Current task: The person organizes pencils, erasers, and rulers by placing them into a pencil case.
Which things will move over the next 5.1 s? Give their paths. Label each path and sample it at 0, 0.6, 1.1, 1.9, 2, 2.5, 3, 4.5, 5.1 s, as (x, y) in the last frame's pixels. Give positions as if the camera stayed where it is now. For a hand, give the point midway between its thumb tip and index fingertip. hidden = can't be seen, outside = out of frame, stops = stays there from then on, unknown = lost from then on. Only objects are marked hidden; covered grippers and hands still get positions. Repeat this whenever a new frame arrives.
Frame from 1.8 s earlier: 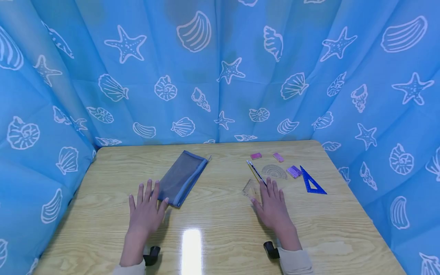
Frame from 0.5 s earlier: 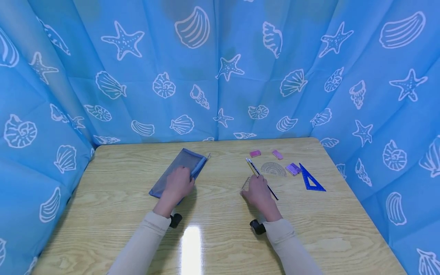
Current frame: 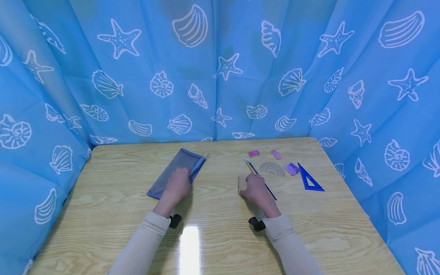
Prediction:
blue mesh pencil case: (180, 170) (186, 175) (185, 176) (187, 174) (186, 174) (185, 173) (187, 173) (192, 175) (191, 176)
clear triangle ruler: (243, 185) (239, 184) (239, 184) (235, 186) (233, 184) (224, 177) (217, 173) (200, 168) hidden
left hand: (192, 178) (189, 170) (191, 171) (189, 169) (188, 168) (187, 167) (189, 167) stops
right hand: (246, 186) (244, 185) (243, 184) (241, 180) (238, 178) (229, 173) (221, 167) (208, 162) (205, 162)

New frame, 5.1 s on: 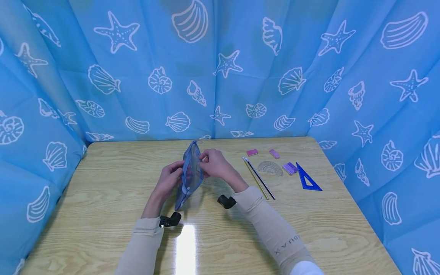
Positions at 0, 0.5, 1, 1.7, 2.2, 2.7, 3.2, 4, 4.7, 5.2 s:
blue pencil: (261, 179) (261, 179) (261, 179) (261, 179) (261, 179) (261, 179) (253, 175) (257, 175) (251, 172) (249, 173)
right hand: (203, 161) (208, 163) (226, 170) (251, 175) (263, 174) (264, 176) (262, 177) (262, 177) (259, 173) (256, 172)

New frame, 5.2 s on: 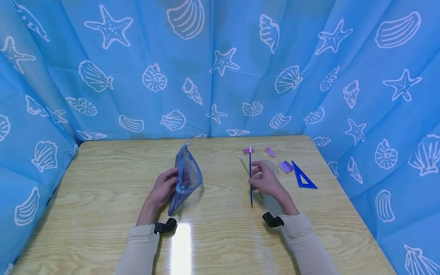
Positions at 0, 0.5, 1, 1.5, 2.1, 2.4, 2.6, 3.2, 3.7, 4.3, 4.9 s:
blue pencil: (251, 177) (250, 175) (244, 176) (231, 175) (213, 165) (207, 161) (202, 161) (193, 163) (189, 167) (186, 169) (184, 172)
right hand: (252, 171) (250, 168) (246, 167) (235, 166) (220, 158) (215, 154) (211, 154) (204, 156) (200, 158) (196, 161) (193, 163)

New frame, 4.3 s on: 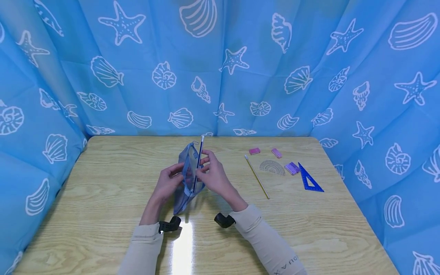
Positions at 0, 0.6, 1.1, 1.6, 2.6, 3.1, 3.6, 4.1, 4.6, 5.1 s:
blue pencil: (198, 165) (196, 166) (196, 167) (196, 167) (196, 169) (196, 170) (194, 170) stops
right hand: (203, 159) (200, 161) (200, 161) (200, 163) (200, 164) (200, 164) (199, 163) (199, 164) (213, 159) (251, 166)

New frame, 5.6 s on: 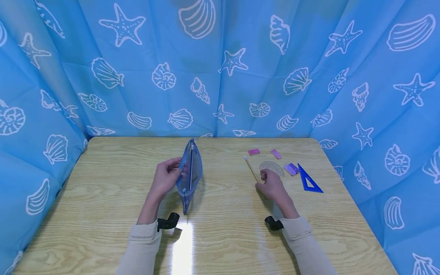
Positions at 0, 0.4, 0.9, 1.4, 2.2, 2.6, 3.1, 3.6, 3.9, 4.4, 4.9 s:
yellow pencil: (256, 177) (256, 177) (255, 177) (255, 177) (256, 174) (255, 171) (249, 171) (244, 170) (239, 171) (230, 173) (222, 173)
right hand: (261, 177) (261, 176) (261, 177) (259, 178) (258, 174) (256, 172) (252, 170) (247, 168) (243, 168) (237, 167) (229, 162)

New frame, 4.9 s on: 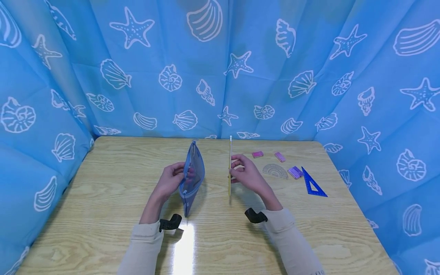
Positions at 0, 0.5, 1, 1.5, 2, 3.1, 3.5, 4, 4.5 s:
yellow pencil: (230, 169) (223, 159) (215, 151) (206, 152) (199, 154) (196, 163) (196, 165) stops
right hand: (233, 163) (225, 157) (218, 148) (211, 148) (205, 148) (200, 158) stops

